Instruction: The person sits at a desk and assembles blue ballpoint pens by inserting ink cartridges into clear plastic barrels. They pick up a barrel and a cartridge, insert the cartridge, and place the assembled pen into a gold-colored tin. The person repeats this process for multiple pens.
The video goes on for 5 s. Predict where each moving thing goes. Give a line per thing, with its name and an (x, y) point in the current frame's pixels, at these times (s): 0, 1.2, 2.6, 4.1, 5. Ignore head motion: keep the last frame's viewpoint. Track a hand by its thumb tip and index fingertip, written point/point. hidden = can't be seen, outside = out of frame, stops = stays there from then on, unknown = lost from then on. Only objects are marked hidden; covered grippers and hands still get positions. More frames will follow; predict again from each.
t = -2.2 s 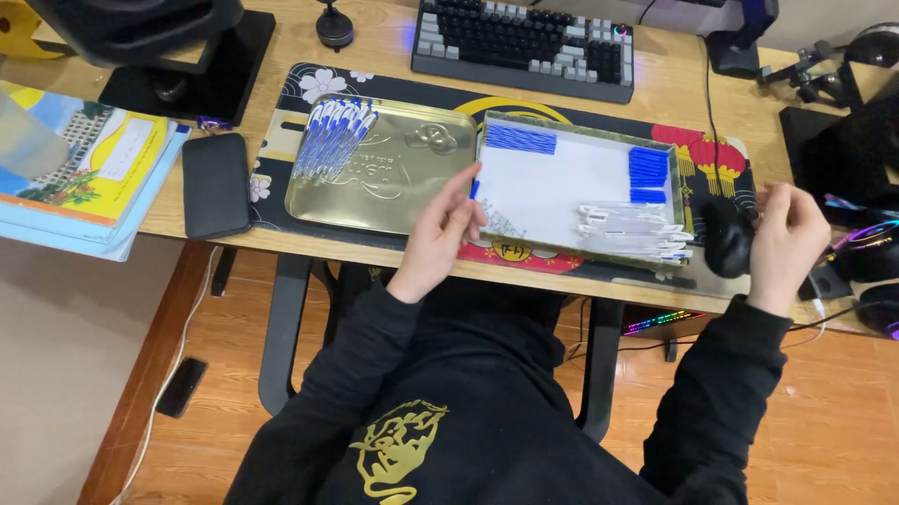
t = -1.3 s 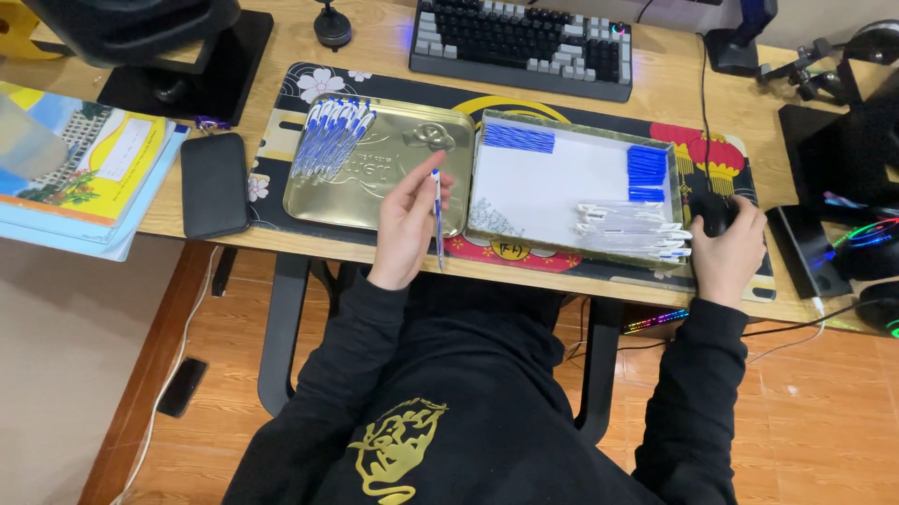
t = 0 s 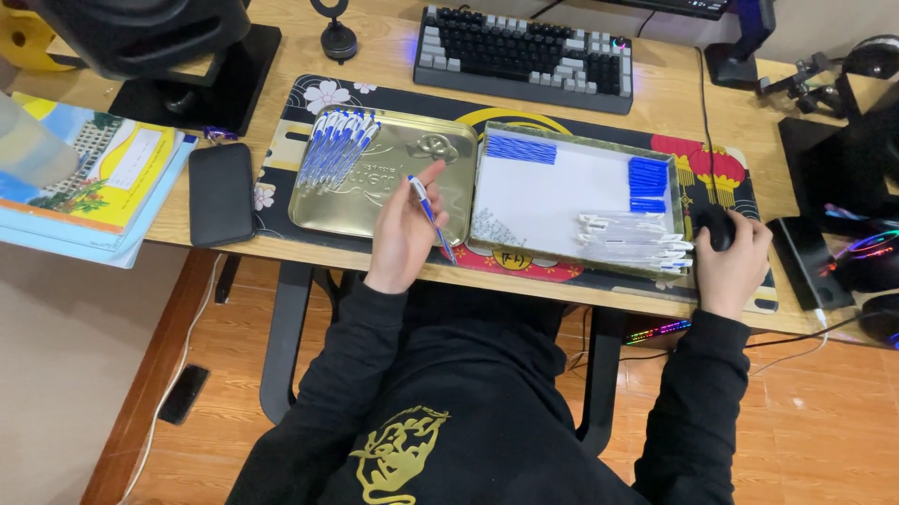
blue and white ballpoint pen: (430, 217) (395, 169) (358, 164) hidden hidden
black computer mouse: (715, 227) (699, 214) (718, 233) (701, 219) (701, 219)
left hand: (407, 179)/(440, 166) (399, 173)/(399, 167) (453, 168)/(454, 159) (475, 211)/(480, 211) (528, 237)/(533, 202)
right hand: (706, 232)/(726, 213) (688, 220)/(700, 200) (725, 207)/(723, 200) (654, 245)/(653, 245) (560, 232)/(553, 219)

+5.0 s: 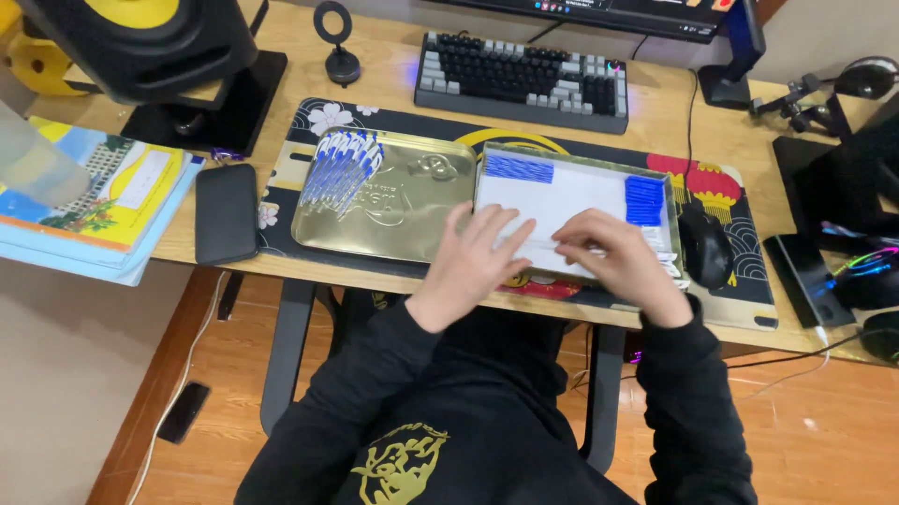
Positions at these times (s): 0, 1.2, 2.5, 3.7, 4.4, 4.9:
clear pen barrel with white clip: (562, 248) (474, 221) (464, 209) (433, 228) (445, 219) (445, 218)
left hand: (528, 257)/(533, 222) (466, 238)/(469, 224) (455, 237)/(452, 194) (452, 229)/(449, 216) stops
right hand: (559, 252)/(552, 239) (607, 206)/(603, 197) (707, 247)/(721, 235) (701, 249)/(723, 230) (696, 252)/(719, 240) (696, 251)/(719, 238)

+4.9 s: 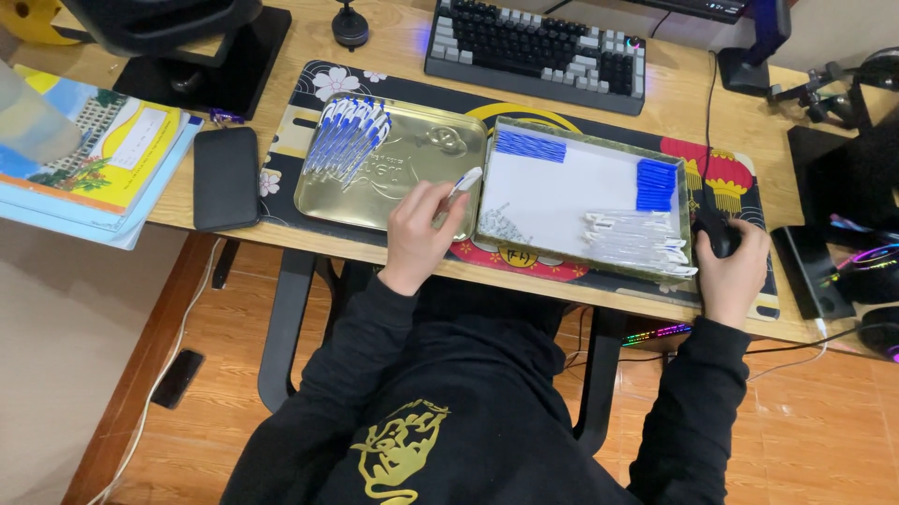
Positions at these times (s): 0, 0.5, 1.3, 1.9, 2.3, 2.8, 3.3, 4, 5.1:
black computer mouse: (715, 231) (714, 230) (730, 242) (738, 250) (737, 258) stops
clear pen barrel with white clip: (457, 189) (460, 190) (455, 190) (459, 186) (472, 196) (473, 198) (487, 213) stops
left hand: (464, 197)/(457, 193) (465, 199)/(459, 193) (462, 200)/(457, 199) (463, 199)/(463, 185) (478, 207)/(474, 198) (474, 209)/(469, 200) (485, 223)/(486, 214) (491, 224)/(492, 210) (495, 222)/(490, 213)
right hand: (705, 236)/(730, 223) (704, 236)/(728, 215) (719, 238)/(741, 230) (731, 237)/(782, 229) (533, 203)/(523, 203) (500, 209)/(500, 208) (504, 218)/(499, 210) (525, 197)/(521, 187) (519, 212)/(517, 203)

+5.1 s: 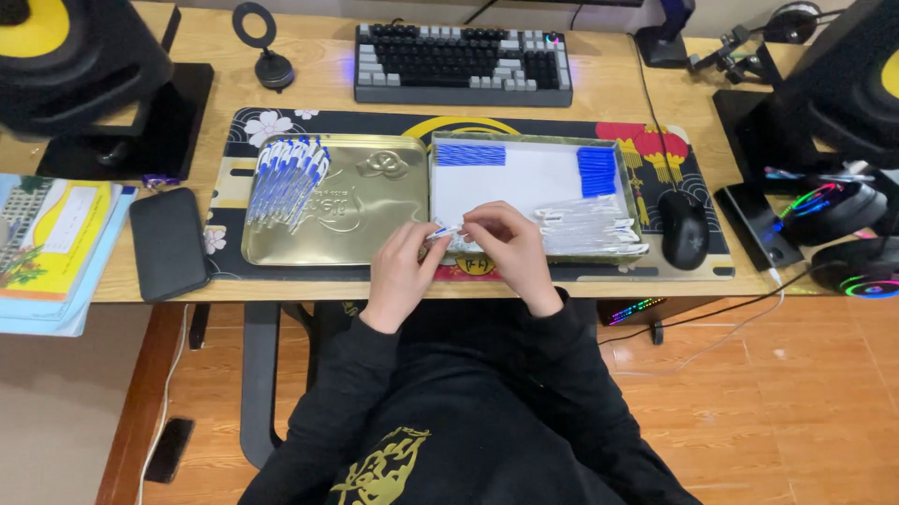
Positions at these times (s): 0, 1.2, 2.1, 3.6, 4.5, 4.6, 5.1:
clear pen barrel with white clip: (440, 234) (430, 234) (432, 230) (453, 244) stops
blue ink cartridge: hidden hidden hidden (515, 225) (495, 233) (479, 234) hidden
left hand: (446, 240)/(440, 232) (444, 238)/(436, 231) (444, 236)/(436, 228) (457, 249)/(466, 232) stops
right hand: (466, 227)/(462, 218) (449, 184)/(449, 176) (460, 166)/(456, 165) (491, 234)/(489, 227) (466, 248)/(469, 223) (479, 252)/(480, 211) (578, 169)/(594, 164)

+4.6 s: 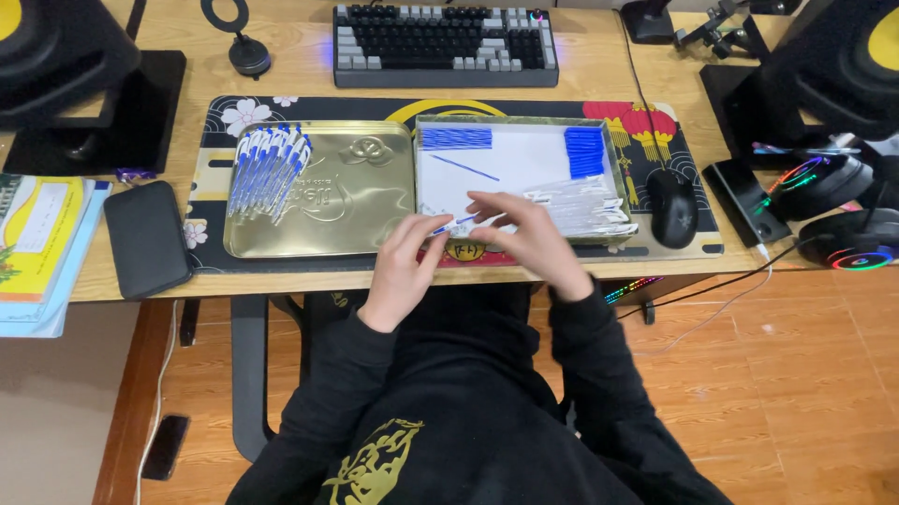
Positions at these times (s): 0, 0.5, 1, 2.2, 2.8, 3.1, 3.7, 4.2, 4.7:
clear pen barrel with white clip: (441, 229) (440, 230) (441, 230) (438, 249) (441, 244) (440, 244) (442, 243) (439, 236) (433, 230)
blue pen plunger: hidden hidden (586, 132) (468, 237) (463, 237) (463, 237) hidden hidden hidden
left hand: (444, 235)/(452, 217) (445, 235)/(455, 218) (448, 236)/(456, 220) (456, 246)/(458, 238) (455, 245)/(459, 232) (455, 243)/(458, 232) (452, 247)/(456, 232) (439, 233)/(445, 210) (445, 241)/(436, 209)
right hand: (465, 238)/(465, 196) (565, 150)/(581, 145) (574, 136)/(580, 133) (484, 228)/(481, 223) (470, 236)/(472, 228) (470, 235)/(468, 226) (463, 233)/(458, 225) (468, 234)/(452, 227) (463, 245)/(451, 225)

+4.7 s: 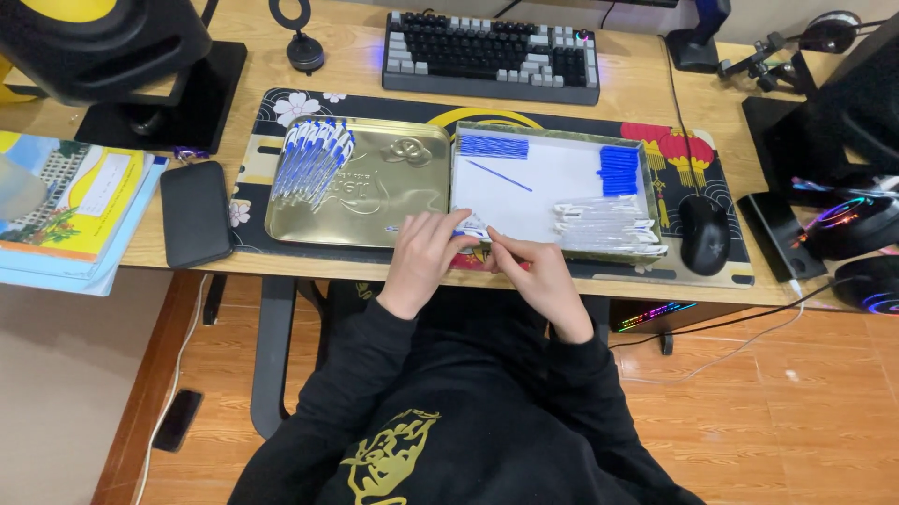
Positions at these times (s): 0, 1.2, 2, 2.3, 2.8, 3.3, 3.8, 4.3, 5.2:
clear pen barrel with white clip: (466, 230) (466, 237) (343, 133) (311, 145) hidden hidden hidden hidden hidden
clear pen barrel with white clip: hidden hidden hidden hidden (590, 205) (514, 192) (419, 184) (458, 208) (486, 229)
left hand: (477, 242)/(472, 211) (484, 245)/(470, 232) (354, 143)/(347, 132) (335, 145)/(321, 153) (414, 161)/(415, 159) (517, 203)/(522, 166) (415, 200)/(416, 181) (451, 219)/(456, 199) (479, 239)/(482, 227)
right hand: (495, 247)/(485, 228) (510, 268)/(502, 229) (549, 283)/(537, 228) (632, 225)/(625, 229) (607, 205)/(603, 201) (530, 196)/(520, 186) (475, 223)/(481, 221) (483, 208)/(493, 205) (513, 219)/(516, 211)

